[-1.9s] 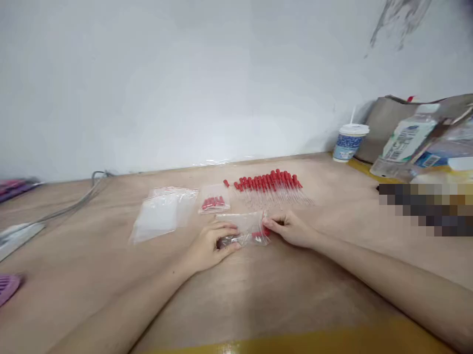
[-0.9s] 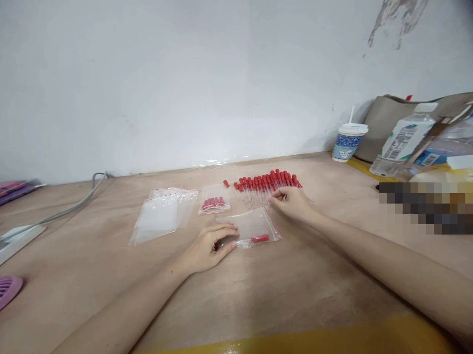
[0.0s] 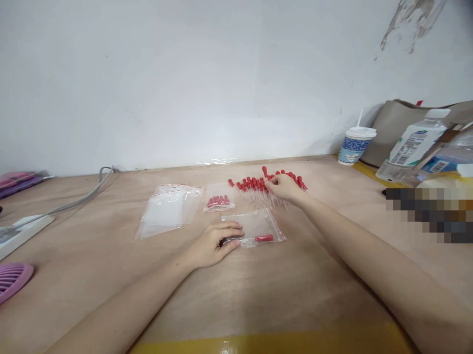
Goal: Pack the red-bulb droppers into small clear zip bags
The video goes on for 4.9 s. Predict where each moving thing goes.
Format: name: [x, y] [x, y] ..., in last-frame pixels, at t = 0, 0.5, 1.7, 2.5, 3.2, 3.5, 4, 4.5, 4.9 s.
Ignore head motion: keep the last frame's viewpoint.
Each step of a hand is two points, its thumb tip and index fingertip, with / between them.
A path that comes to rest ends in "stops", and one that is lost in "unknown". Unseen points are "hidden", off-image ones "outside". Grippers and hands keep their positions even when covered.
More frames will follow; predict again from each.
red-bulb dropper: [268, 182] [293, 205] [262, 232] [257, 236] stops
red-bulb dropper: hidden hidden hidden hidden hidden [302, 202] [278, 226] [268, 227] [257, 231]
left hand: [240, 242]/[248, 235] [240, 243]/[250, 233] [241, 243]/[250, 229] [242, 243]/[251, 231] [241, 244]/[251, 231] [242, 244]/[251, 225] stops
right hand: [267, 184]/[269, 190] [287, 205]/[301, 189] [277, 228]/[271, 227] [282, 205]/[283, 206] [278, 169]/[278, 169] [309, 181]/[317, 183] [287, 225]/[287, 222] [278, 227]/[279, 225] [277, 219]/[270, 220]

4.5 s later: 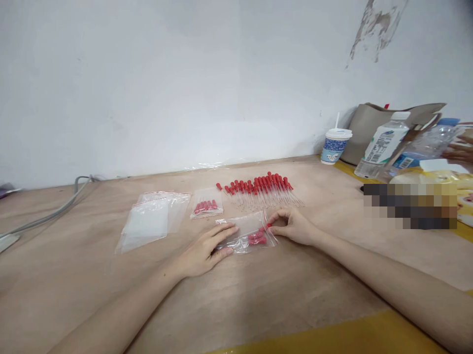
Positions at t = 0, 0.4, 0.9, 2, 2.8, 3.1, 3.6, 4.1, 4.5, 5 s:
red-bulb dropper: [255, 231] [244, 237] stops
red-bulb dropper: hidden hidden [276, 183] [274, 215] [256, 229] [243, 233] stops
red-bulb dropper: hidden hidden hidden hidden hidden hidden hidden hidden [273, 183] [284, 207]
left hand: [230, 249]/[240, 230] [231, 249]/[240, 230] [230, 250]/[240, 234] [230, 249]/[239, 234] [232, 249]/[239, 229] [232, 250]/[239, 229] [231, 249]/[229, 241] [230, 250]/[235, 231] stops
right hand: [267, 230]/[268, 227] [265, 222]/[259, 224] [273, 176]/[272, 175] [286, 200]/[291, 203] [268, 226]/[269, 225] [260, 223]/[262, 227] [272, 190]/[270, 189] [256, 186]/[260, 187] [269, 179]/[270, 187] [281, 203]/[290, 191]

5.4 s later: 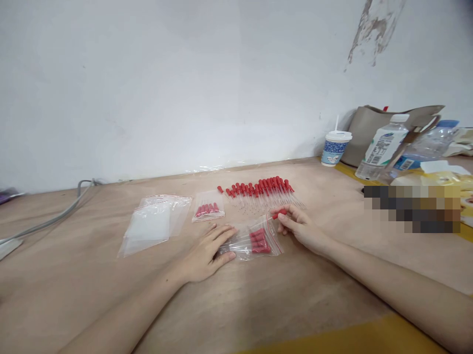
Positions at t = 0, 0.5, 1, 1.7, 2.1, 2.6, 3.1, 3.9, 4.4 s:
small clear zip bag: [251, 239] [248, 237] [248, 238] [249, 240] [243, 244] [239, 237] [217, 220] [194, 208] [194, 208]
small clear zip bag: hidden hidden hidden hidden hidden hidden hidden [151, 218] [172, 211]
red-bulb dropper: [249, 251] [249, 251] [249, 251] [249, 251] [235, 249] hidden hidden hidden hidden
red-bulb dropper: [248, 246] [248, 246] [248, 246] [248, 246] [236, 245] hidden hidden hidden hidden
red-bulb dropper: [269, 220] [258, 224] [245, 230] [245, 234] [240, 233] hidden hidden hidden hidden
left hand: [233, 254]/[238, 231] [234, 254]/[238, 230] [234, 253]/[238, 231] [233, 254]/[240, 233] [222, 238]/[228, 235] [258, 294]/[256, 244] [215, 226]/[226, 222] [164, 215]/[152, 212] [175, 210]/[177, 204]
right hand: [278, 214]/[279, 213] [265, 224]/[265, 221] [263, 224]/[258, 225] [265, 224]/[264, 216] [274, 243]/[259, 230] [262, 250]/[265, 252] [277, 220]/[278, 226] [275, 225]/[277, 229] [274, 214]/[275, 217]

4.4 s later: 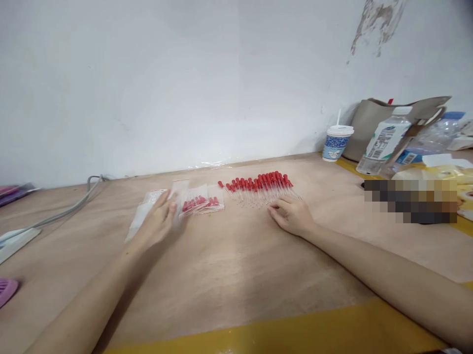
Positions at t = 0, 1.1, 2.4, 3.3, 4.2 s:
small clear zip bag: [174, 204] [252, 236] [253, 234] stops
red-bulb dropper: hidden [279, 205] [265, 230] [253, 242] [252, 243]
left hand: [177, 203]/[179, 197] [240, 249]/[246, 231] [242, 250]/[248, 227] [243, 249]/[248, 226] [238, 245]/[234, 248]
right hand: [272, 208]/[273, 210] [273, 190]/[275, 190] [278, 232]/[272, 232] [265, 224]/[274, 228] [272, 182]/[274, 186]

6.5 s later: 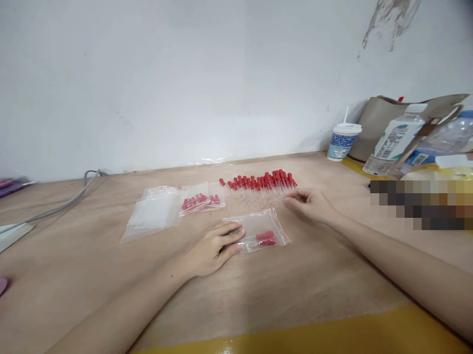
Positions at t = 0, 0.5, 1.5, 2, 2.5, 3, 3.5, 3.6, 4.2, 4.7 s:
red-bulb dropper: hidden [285, 185] [273, 219] [265, 229] [253, 233] stops
red-bulb dropper: hidden hidden hidden hidden hidden hidden [276, 186] [276, 186] [295, 201] [277, 219]
right hand: [286, 200]/[285, 200] [277, 181]/[282, 183] [285, 213]/[276, 210] [280, 229]/[281, 228] [273, 219]/[271, 225] [283, 207]/[286, 213] [269, 181]/[273, 184] [270, 181]/[272, 185] [292, 195]/[304, 180] [291, 212]/[286, 211]

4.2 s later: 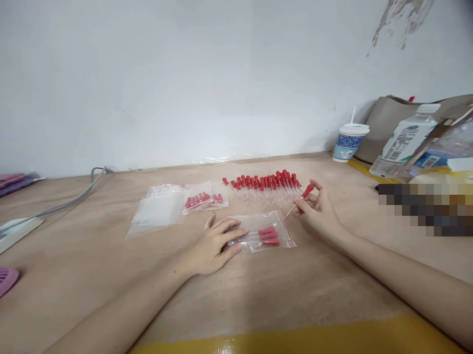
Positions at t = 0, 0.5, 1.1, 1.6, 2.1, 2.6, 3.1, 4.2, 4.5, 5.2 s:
red-bulb dropper: [299, 203] [279, 220] [262, 223] [256, 228] stops
red-bulb dropper: hidden hidden hidden hidden hidden [286, 188] [278, 177] [289, 208] [278, 218] [266, 221]
right hand: [295, 196]/[308, 181] [294, 213]/[289, 212] [277, 220]/[285, 206] [280, 222]/[270, 209] [278, 223]/[272, 218] [281, 183]/[283, 189] [275, 178]/[278, 182] [295, 199]/[298, 200] [290, 218]/[291, 215] [274, 222]/[277, 218]

